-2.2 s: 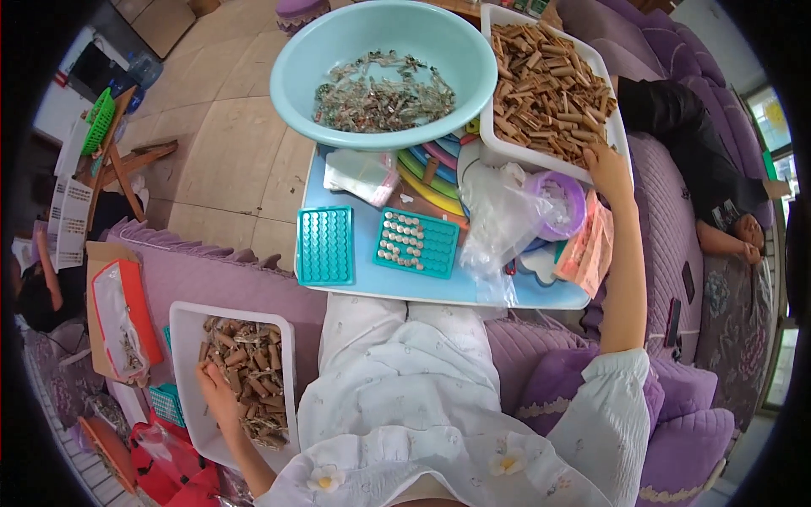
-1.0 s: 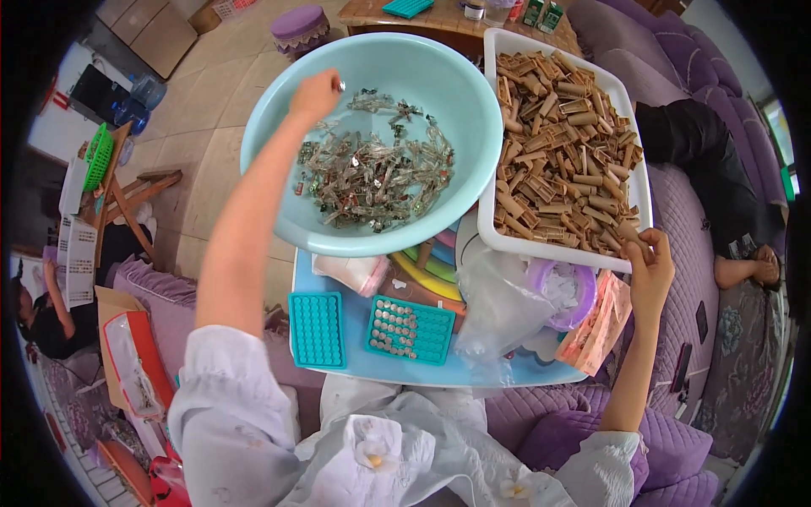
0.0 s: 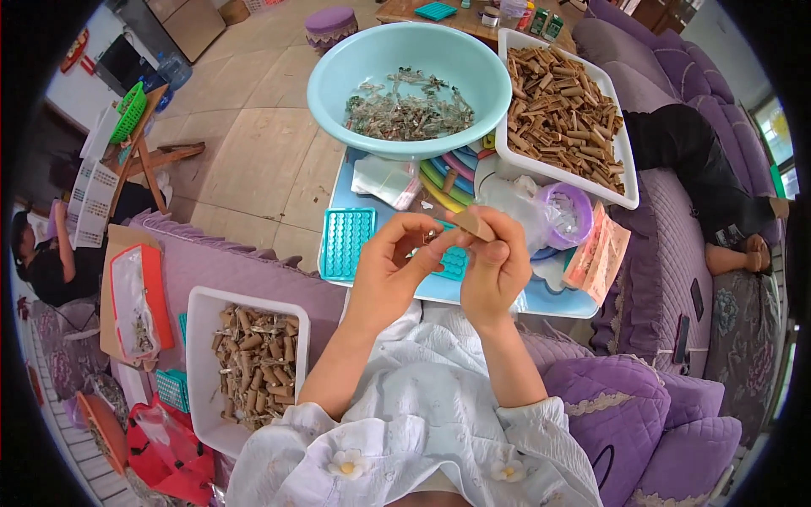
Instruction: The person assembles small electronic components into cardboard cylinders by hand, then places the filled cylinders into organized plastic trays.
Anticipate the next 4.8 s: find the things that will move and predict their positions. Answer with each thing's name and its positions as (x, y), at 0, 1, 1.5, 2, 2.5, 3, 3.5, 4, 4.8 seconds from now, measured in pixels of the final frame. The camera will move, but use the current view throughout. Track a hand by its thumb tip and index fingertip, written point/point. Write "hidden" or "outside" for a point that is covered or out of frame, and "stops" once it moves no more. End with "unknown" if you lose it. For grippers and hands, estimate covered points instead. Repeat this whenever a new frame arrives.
brown cylinder half-shell: (470, 223) (440, 236) (425, 238) (411, 250) (394, 244) (391, 254) (397, 257) (386, 256) (373, 268)
LED wire light module: (428, 238) (433, 261) (414, 239) (412, 246) (405, 253) (386, 250) (394, 254) (385, 254) (370, 261)
left hand: (440, 248)/(437, 228) (429, 267)/(424, 248) (409, 246)/(404, 236) (403, 247)/(419, 229) (385, 245)/(397, 227) (380, 255)/(390, 236) (397, 260)/(394, 238) (388, 261)/(385, 241) (370, 266)/(374, 245)
right hand: (491, 243)/(469, 207) (461, 240)/(441, 229) (435, 249)/(423, 238) (423, 254)/(405, 251) (414, 269)/(418, 251) (415, 267)/(414, 254) (409, 269)/(407, 241) (404, 263)/(399, 249) (445, 231)/(446, 227)

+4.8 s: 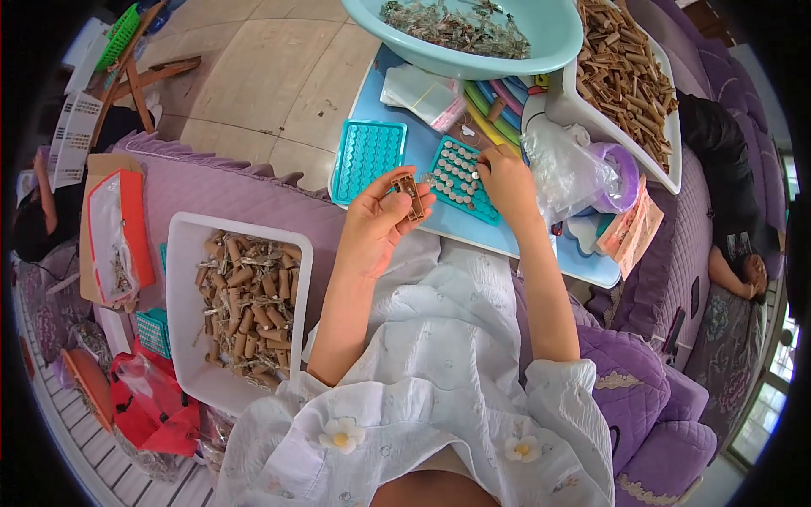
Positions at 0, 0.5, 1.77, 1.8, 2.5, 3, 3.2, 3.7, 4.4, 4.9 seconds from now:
brown cylinder half-shell: (408, 198) (421, 208) (431, 212) (430, 214) (412, 208) (437, 216) (443, 215) (494, 229) (464, 202) (459, 193)
LED wire light module: (405, 188) (418, 197) (429, 201) (428, 202) (415, 198) (437, 208) (443, 210) (494, 226) (475, 192) (462, 181)
silver button battery: (478, 167) (424, 198) hidden hidden hidden hidden hidden hidden hidden hidden
silver button battery: hidden hidden hidden hidden (475, 189) (449, 210) (452, 215) hidden hidden hidden
left hand: (407, 194)/(410, 169) (421, 207)/(425, 179) (431, 213)/(436, 190) (431, 213)/(437, 190) (412, 198)/(423, 187) (438, 218)/(447, 199) (445, 220)/(452, 200) (497, 235)/(504, 218) (466, 193)/(471, 179) (446, 180)/(458, 162)
right hand: (484, 165)/(486, 161) (440, 199)/(440, 190) (445, 206)/(447, 199) (444, 208)/(445, 200) (482, 187)/(485, 182) (457, 213)/(461, 206) (462, 218)/(466, 211) (514, 221)/(511, 192) (599, 79)/(605, 80) (636, 87)/(637, 86)

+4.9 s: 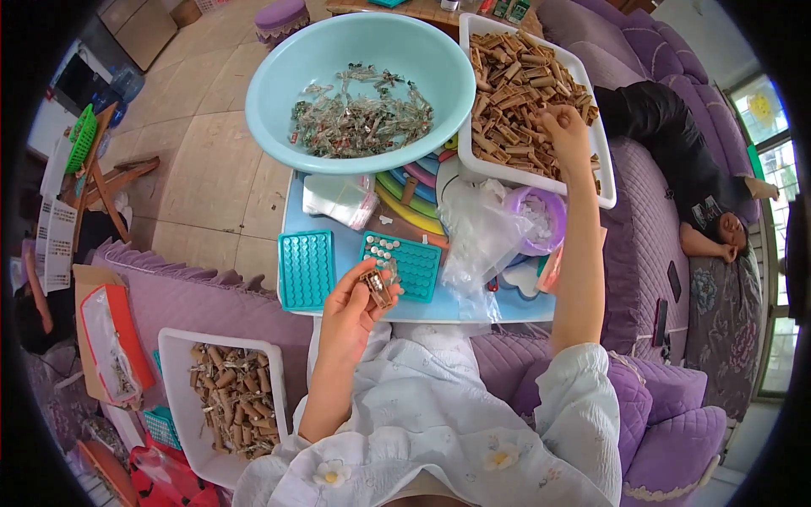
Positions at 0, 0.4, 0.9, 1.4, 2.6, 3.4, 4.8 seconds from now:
brown cylinder half-shell: (378, 289) (379, 284) (363, 310) (378, 308) (353, 310) (388, 320) (404, 345)
LED wire light module: (379, 278) (374, 273) (353, 287) (353, 277) (386, 312) (420, 337) (424, 350)
brown cylinder half-shell cover: (542, 115) (491, 212) (395, 298) (388, 309) (360, 311) (394, 320) (410, 344)
left hand: (363, 282)/(373, 261) (362, 284)/(370, 255) (365, 323)/(358, 283) (389, 328)/(376, 289) (339, 309)/(370, 298) (361, 305)/(400, 294) (386, 328)/(420, 312)
right hand: (547, 117)/(549, 113) (498, 224)/(498, 200) (402, 316)/(402, 290) (394, 320)/(400, 305) (541, 215)/(536, 205) (513, 260)/(509, 249) (429, 333)/(425, 336)

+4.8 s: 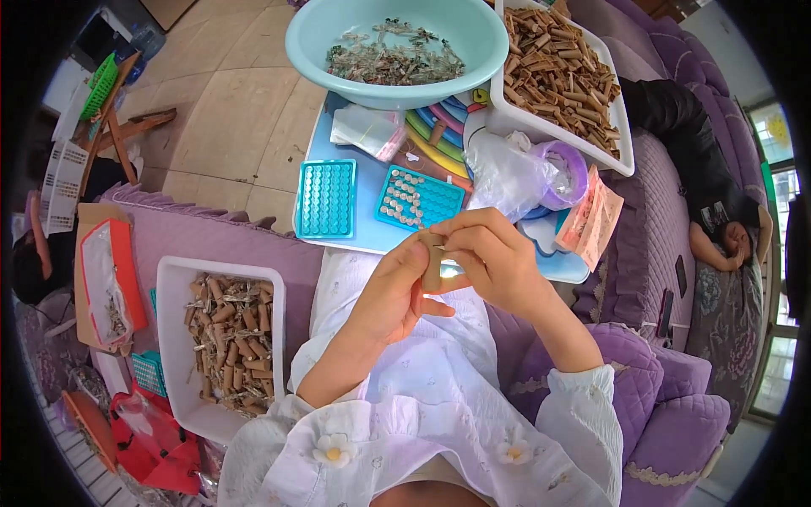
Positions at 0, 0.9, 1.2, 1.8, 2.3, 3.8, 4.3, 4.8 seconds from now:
brown cylinder half-shell: hidden hidden hidden hidden (566, 99) (644, 284) (619, 279) (626, 278)
left hand: (412, 239)/(447, 232) (347, 266)/(350, 245) (217, 329)/(207, 321) (374, 27)/(373, 34) (385, 16)/(387, 13) (339, 33)/(346, 28) (385, 38)/(381, 32) outside
right hand: (457, 247)/(454, 246) (460, 235)/(458, 217) (559, 114)/(558, 108) (541, 96)/(539, 89) (562, 104)/(560, 102) (654, 293)/(653, 287) (630, 287)/(631, 281) (637, 285)/(635, 280)

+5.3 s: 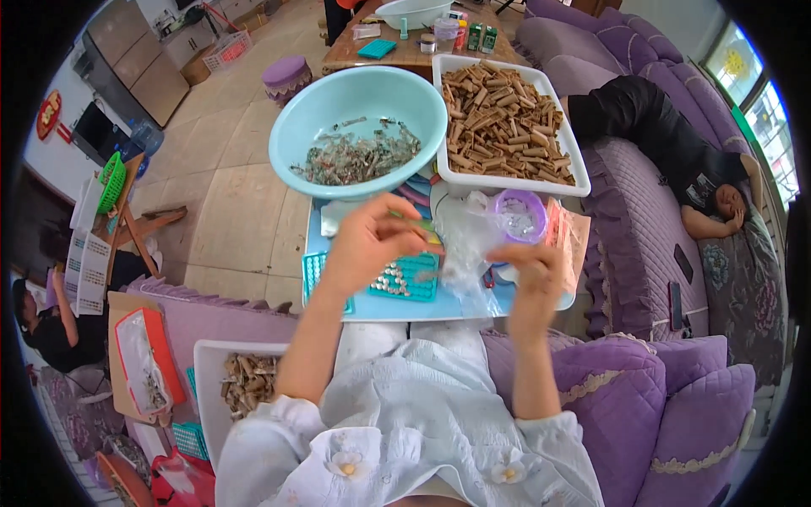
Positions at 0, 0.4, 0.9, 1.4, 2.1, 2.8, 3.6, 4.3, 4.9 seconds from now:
brown cylinder half-shell: (535, 269) (467, 296) (395, 268) (381, 276) (364, 292) (384, 296) (372, 290) (380, 291) (378, 270)
LED wire light module: (421, 234) (418, 287) (395, 283) (369, 274) (362, 287) (383, 291) (368, 279) (377, 281) (373, 262)
left hand: (415, 239)/(409, 216) (416, 292)/(406, 271) (387, 288)/(375, 272) (371, 280)/(357, 265) (356, 293)/(372, 279) (375, 297)/(397, 288) (366, 282)/(384, 273) (379, 286)/(388, 293) (377, 266)/(388, 262)
right hand: (544, 261)/(519, 255) (479, 298)/(457, 282) (407, 275)/(402, 273) (392, 285)/(388, 280) (372, 303)/(369, 293) (394, 302)/(393, 307) (390, 290)/(390, 278) (391, 292)/(393, 289) (401, 285)/(399, 272)

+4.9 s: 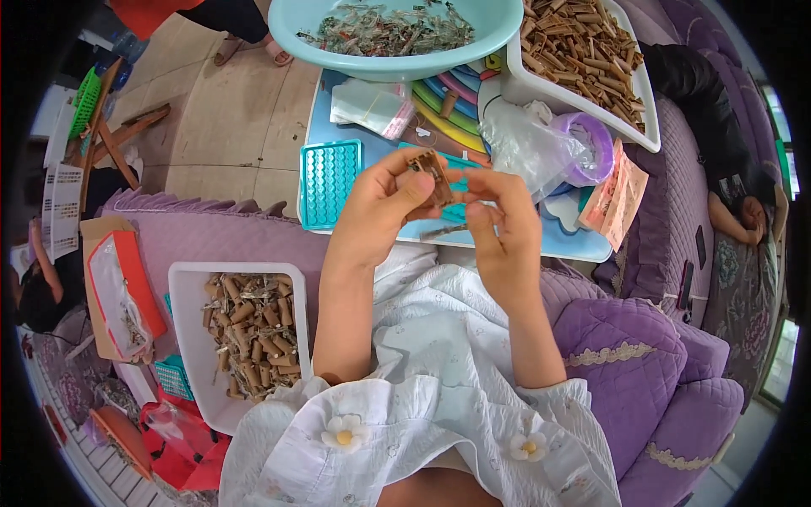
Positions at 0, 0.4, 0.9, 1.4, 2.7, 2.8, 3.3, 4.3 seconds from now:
brown cylinder half-shell: (431, 180) (412, 177) (404, 186) (394, 194) (377, 193) (384, 196) (387, 201) (398, 214)
LED wire light module: (424, 167) (402, 168) (391, 179) (389, 192) (373, 180) (379, 183) (383, 188) (399, 201)
left hand: (434, 174)/(443, 169) (418, 177)/(413, 160) (401, 183)/(405, 170) (405, 206)/(403, 172) (365, 184)/(378, 169) (374, 187)/(387, 171) (380, 193)/(391, 175) (395, 205)/(409, 190)
right hand: (461, 205)/(463, 187) (452, 204)/(463, 186) (440, 210)/(451, 184) (407, 213)/(413, 189) (460, 204)/(460, 196) (461, 204)/(460, 198) (454, 205)/(455, 197) (459, 183)/(459, 173)

